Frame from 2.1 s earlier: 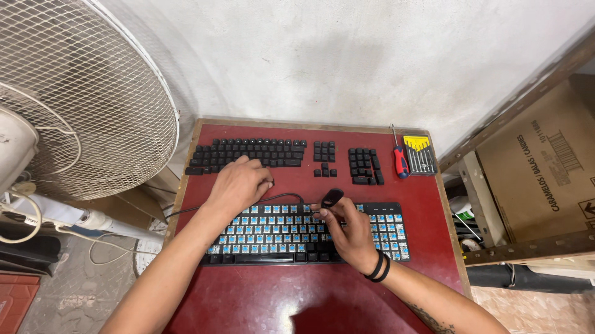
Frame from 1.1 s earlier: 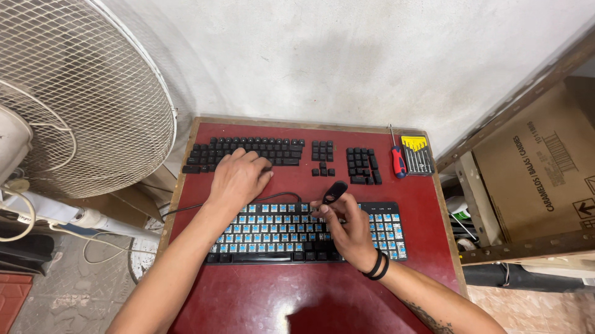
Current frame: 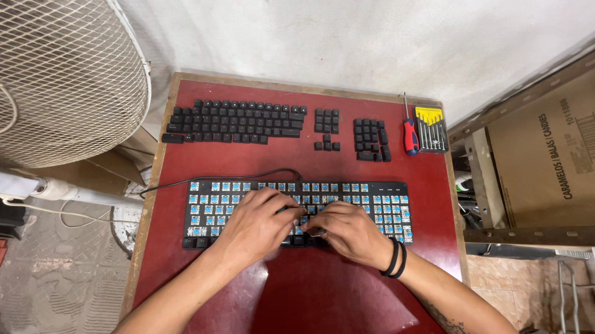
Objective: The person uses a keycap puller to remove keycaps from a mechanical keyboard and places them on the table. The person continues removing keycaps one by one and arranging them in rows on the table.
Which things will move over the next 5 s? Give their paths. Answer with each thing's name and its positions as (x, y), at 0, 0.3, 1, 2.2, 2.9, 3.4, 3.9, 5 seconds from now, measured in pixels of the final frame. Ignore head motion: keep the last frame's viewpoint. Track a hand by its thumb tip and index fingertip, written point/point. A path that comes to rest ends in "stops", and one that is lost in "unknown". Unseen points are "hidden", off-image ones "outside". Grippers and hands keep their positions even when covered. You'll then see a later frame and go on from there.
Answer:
black wire keycap puller: (314, 229) (334, 212) (342, 202) (352, 192) (351, 191) (360, 191) (335, 221) (339, 211)
small black keycap: hidden hidden (321, 214) (276, 156) (274, 148) (272, 141) stops
left hand: (297, 219)/(299, 216) (299, 219)/(300, 216) (323, 218)/(316, 211) (271, 160)/(271, 161) (271, 145)/(270, 140) (318, 228)/(317, 217) (320, 239)/(309, 227) (323, 227)/(311, 216)
right hand: (312, 229)/(303, 225) (327, 216)/(320, 211) (334, 204)/(330, 197) (344, 198)/(338, 187) (342, 199)/(337, 186) (354, 192)/(349, 187) (346, 238)/(355, 226) (343, 231)/(346, 216)

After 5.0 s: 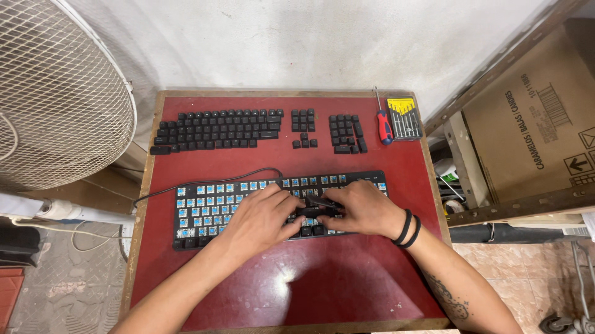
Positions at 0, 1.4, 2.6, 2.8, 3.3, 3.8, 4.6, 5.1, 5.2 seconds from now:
black wire keycap puller: (322, 203) (351, 168) (332, 164) (272, 185) (171, 222) (170, 238) (179, 219) (196, 205) (199, 205)
long black Shift keycap: (311, 212) (273, 143) (265, 145) stops
left hand: (304, 218)/(293, 209) (264, 147)/(260, 146) (165, 250)/(171, 236) (171, 252)/(172, 236) (168, 249)/(170, 238) (169, 253)/(169, 241) (175, 256)/(165, 248) (179, 245)/(170, 245) (180, 245)/(171, 247)
right hand: (326, 221)/(329, 207) (345, 172)/(329, 168) (319, 175)/(315, 157) (265, 198)/(262, 180) (172, 239)/(168, 227) (168, 243)/(167, 236) (173, 233)/(172, 228) (185, 224)/(187, 217) (188, 223)/(189, 217)

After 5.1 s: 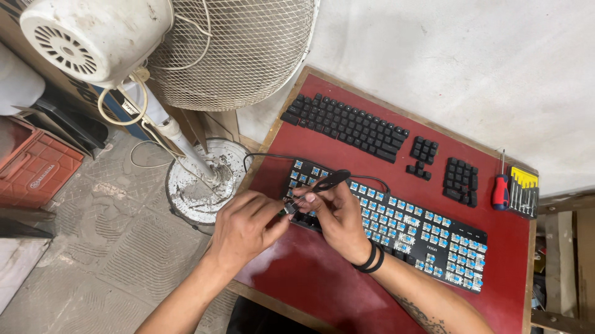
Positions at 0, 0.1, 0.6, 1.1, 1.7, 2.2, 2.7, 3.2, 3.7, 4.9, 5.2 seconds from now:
black wire keycap puller: (324, 184) (327, 185) (346, 180) (343, 182) (340, 182) (339, 184) (339, 186) (339, 185) (339, 179) (361, 167) (361, 166)
black modifier keycap: (289, 208) (290, 209) (310, 200) (309, 201) (306, 202) (305, 203) (305, 204) (304, 203) hidden (287, 134) (291, 127)
left hand: (292, 211)/(282, 208) (293, 211)/(282, 209) (280, 215)/(275, 208) (280, 214)/(279, 208) (278, 214)/(278, 209) (275, 208)/(275, 210) (275, 211)/(272, 209) (292, 217)/(291, 204) (305, 208)/(302, 201) (280, 140)/(283, 133) (285, 132)/(287, 127)
right hand: (308, 196)/(310, 190) (311, 196)/(312, 191) (329, 190)/(331, 186) (328, 191)/(329, 185) (324, 192)/(326, 186) (322, 192)/(323, 188) (324, 195)/(325, 189) (323, 194)/(324, 189) (325, 189)/(326, 185) (345, 178)/(346, 175) (346, 178)/(346, 175)

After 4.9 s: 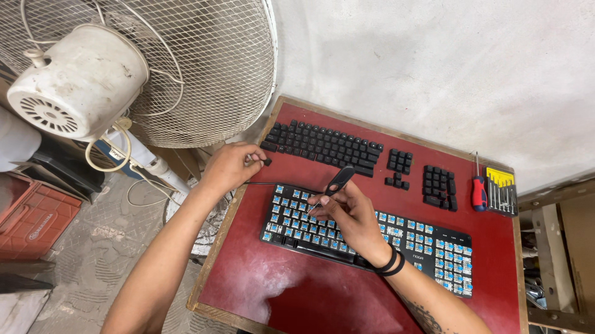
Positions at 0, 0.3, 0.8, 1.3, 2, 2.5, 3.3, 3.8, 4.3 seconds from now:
black wire keycap puller: (336, 186) (335, 185) (336, 184) (331, 188) (282, 224) (279, 232) (294, 219) (309, 212) (329, 199)
black modifier keycap: (277, 239) (277, 239) (277, 239) (277, 239) (277, 239) (277, 239) (279, 237) (285, 237) (297, 221)
left hand: (261, 168)/(263, 161) (265, 160)/(267, 155) (264, 159)/(265, 153) (261, 170)/(263, 157) (265, 238)/(267, 233) (264, 240)/(265, 235) (267, 241)/(266, 235) (282, 245)/(277, 237) (277, 243)/(276, 233)
right hand: (322, 198)/(323, 194) (322, 198)/(323, 194) (322, 199)/(322, 195) (319, 202)/(317, 193) (275, 232)/(273, 225) (275, 234)/(272, 232) (287, 226)/(281, 222) (298, 223)/(294, 217) (319, 209)/(314, 202)

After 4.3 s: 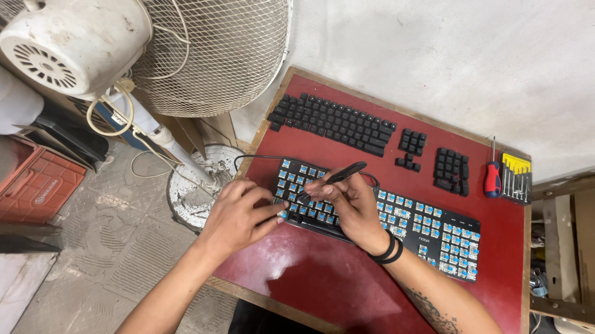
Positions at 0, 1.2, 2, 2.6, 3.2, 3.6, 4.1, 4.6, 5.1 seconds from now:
black wire keycap puller: (339, 176) (329, 177) (335, 164) (359, 152) (360, 151) (358, 152) (356, 153) stops
black modifier keycap: (304, 198) (300, 200) (295, 200) (285, 139) (286, 131) stops
left hand: (283, 218)/(282, 208) (280, 216)/(272, 215) (298, 202)/(290, 194) (280, 144)/(281, 135) (283, 138)/(286, 132) (282, 136)/(285, 128) (280, 138)/(276, 114) (283, 134)/(284, 127) (279, 132)/(282, 125)
right hand: (328, 185)/(324, 178) (317, 188)/(312, 181) (323, 179)/(321, 174) (347, 165)/(345, 159) (348, 166)/(344, 160) (345, 167)/(342, 161) (344, 168)/(340, 163) (339, 172)/(337, 166) (339, 172)/(337, 166)

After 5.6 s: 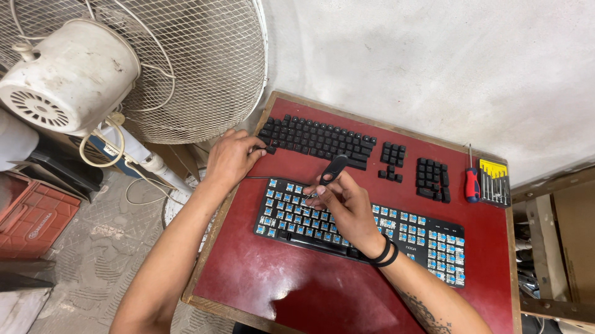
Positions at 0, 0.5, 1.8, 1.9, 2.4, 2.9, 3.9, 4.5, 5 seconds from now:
black wire keycap puller: (331, 172) (332, 172) (287, 223) (280, 229) (291, 226) (309, 196) (315, 188) stops
black modifier keycap: (283, 236) (283, 236) (283, 236) (283, 236) (280, 235) (286, 231) (281, 157) (280, 152) (273, 148)
left hand: (262, 155)/(262, 149) (265, 155)/(266, 150) (268, 235)/(268, 232) (267, 235)/(268, 232) (269, 235)/(268, 231) (282, 230)/(280, 225) (278, 165)/(278, 153) (280, 157)/(279, 151) (277, 156)/(277, 152)
right hand: (320, 189)/(317, 182) (319, 188)/(317, 182) (278, 228)/(281, 222) (275, 230)/(276, 224) (283, 228)/(278, 225) (300, 210)/(300, 206) (307, 205)/(306, 199) stops

